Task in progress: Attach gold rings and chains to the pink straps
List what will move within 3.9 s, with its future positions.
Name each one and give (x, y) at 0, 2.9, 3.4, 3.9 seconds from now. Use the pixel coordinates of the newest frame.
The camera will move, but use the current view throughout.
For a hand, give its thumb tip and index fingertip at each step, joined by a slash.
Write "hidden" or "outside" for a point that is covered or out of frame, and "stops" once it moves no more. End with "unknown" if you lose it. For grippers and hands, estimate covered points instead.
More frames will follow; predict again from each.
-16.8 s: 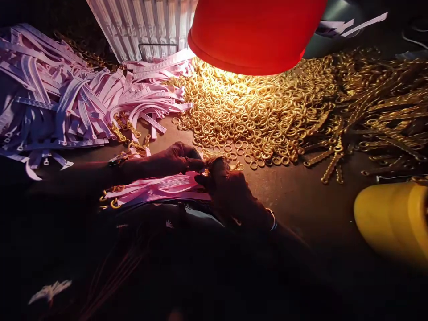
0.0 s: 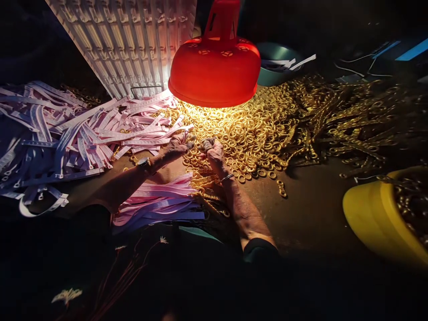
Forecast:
pink strap: hidden (187, 158) (187, 154) (190, 186)
gold ring with chain: (207, 144) hidden (195, 150) (194, 182)

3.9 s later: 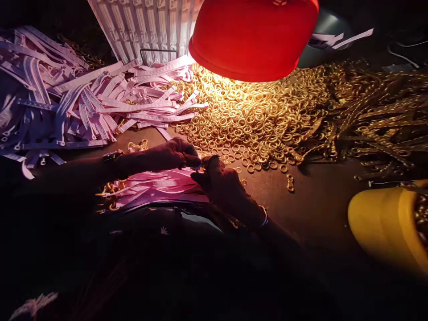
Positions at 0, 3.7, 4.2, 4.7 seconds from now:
pink strap: hidden (183, 125) (176, 132) (169, 131)
left hand: (201, 163)/(195, 164) (191, 138)/(193, 129) (177, 135)/(176, 134) (176, 124)/(168, 127)
right hand: (193, 174)/(201, 169) (198, 139)/(197, 139) (218, 97)/(216, 105) (216, 96)/(214, 98)

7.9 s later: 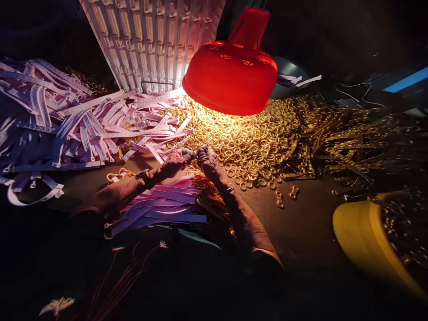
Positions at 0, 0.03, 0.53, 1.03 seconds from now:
pink strap: (188, 157) (188, 157) (192, 163) (190, 196)
gold ring with chain: (197, 155) (197, 156) (199, 161) (196, 191)
left hand: (199, 156)/(188, 161) (200, 156)/(189, 161) (199, 158)/(188, 164) (193, 197)/(185, 200)

